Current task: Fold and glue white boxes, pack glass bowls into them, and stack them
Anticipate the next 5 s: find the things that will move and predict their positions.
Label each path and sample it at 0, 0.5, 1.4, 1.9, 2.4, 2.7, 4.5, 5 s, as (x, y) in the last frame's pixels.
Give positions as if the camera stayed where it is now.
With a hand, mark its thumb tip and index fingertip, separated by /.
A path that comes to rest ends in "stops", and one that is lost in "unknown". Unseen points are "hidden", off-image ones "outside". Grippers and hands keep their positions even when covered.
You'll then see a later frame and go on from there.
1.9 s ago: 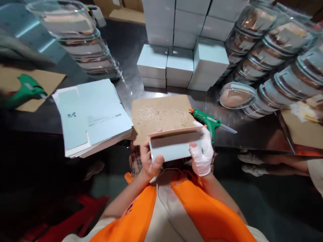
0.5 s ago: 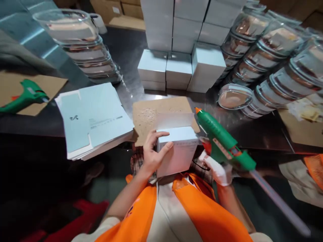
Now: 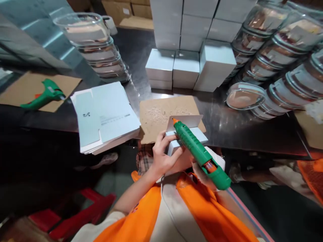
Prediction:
white cardboard box: (184, 143) (179, 146) (184, 154) (176, 156) (168, 127) (166, 51) hidden (188, 53)
left hand: (181, 145)/(179, 139) (176, 145)/(172, 139) (175, 148)/(170, 142) (171, 146)/(170, 146) (138, 110)/(141, 103) (131, 133)/(100, 111) (191, 182)/(190, 180) (150, 147)/(154, 141)

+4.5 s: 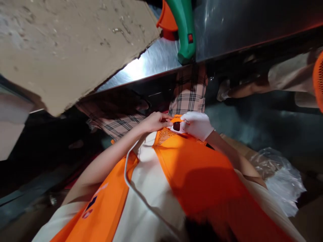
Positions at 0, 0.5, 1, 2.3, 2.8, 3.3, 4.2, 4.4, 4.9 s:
green hot glue gun: (182, 20) (182, 20) (182, 20) (182, 20) (182, 20) (182, 20) outside hidden (139, 96)
white cardboard box: outside outside outside (123, 135) (117, 125) (103, 103) (61, 93) (49, 73) (76, 68)
left hand: (174, 124)/(174, 121) outside outside (134, 144)/(117, 114) unknown

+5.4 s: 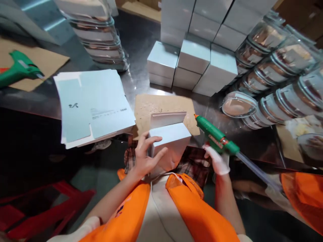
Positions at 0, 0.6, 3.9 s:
green hot glue gun: (199, 138) (208, 120) (208, 120)
white cardboard box: (170, 141) (180, 146) (178, 146)
left hand: (165, 147)/(160, 140) (170, 154)/(166, 145) unknown

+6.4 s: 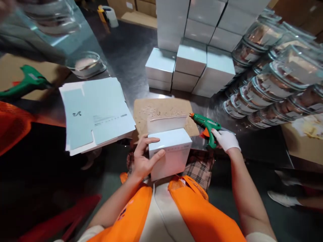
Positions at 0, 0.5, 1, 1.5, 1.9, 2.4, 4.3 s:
white cardboard box: (170, 149) (176, 157) (172, 160) (164, 110) (160, 48) (160, 52) (160, 52)
white cardboard box: (97, 114) (97, 114) (97, 114) (97, 114) (97, 114) hidden (183, 158)
left hand: (163, 149)/(158, 142) (166, 148)/(155, 131) (170, 150)/(168, 149) (102, 129)/(105, 106) (76, 110)/(61, 108) unknown
right hand: (208, 127)/(210, 135) (201, 139)/(187, 135) (188, 155)/(182, 143) (171, 130)/(168, 121) (161, 62)/(161, 49) (194, 151)/(198, 139) (197, 157)/(197, 144)

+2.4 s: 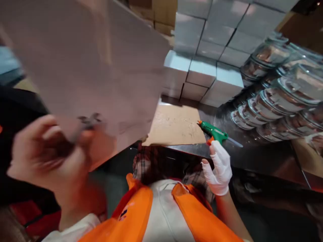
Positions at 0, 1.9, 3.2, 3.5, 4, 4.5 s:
green hot glue gun: (214, 133) (214, 133) hidden (204, 162) (217, 138) (220, 138)
white cardboard box: hidden (192, 166) (188, 150) (186, 152) (184, 156) (191, 165)
right hand: (203, 159)/(209, 147) (205, 166)/(205, 154) unknown

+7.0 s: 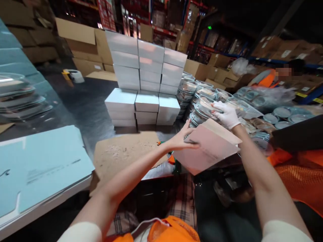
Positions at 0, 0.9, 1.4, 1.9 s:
white cardboard box: (207, 147) (143, 149) (141, 173) (136, 175)
oval glass bowl with lid: (209, 108) (195, 154) (136, 175) hidden
left hand: (199, 148)/(199, 131) (151, 168)/(143, 147) unknown
right hand: (210, 112)/(209, 106) (198, 158)/(190, 144) (170, 170)/(167, 145) (152, 162)/(161, 151)

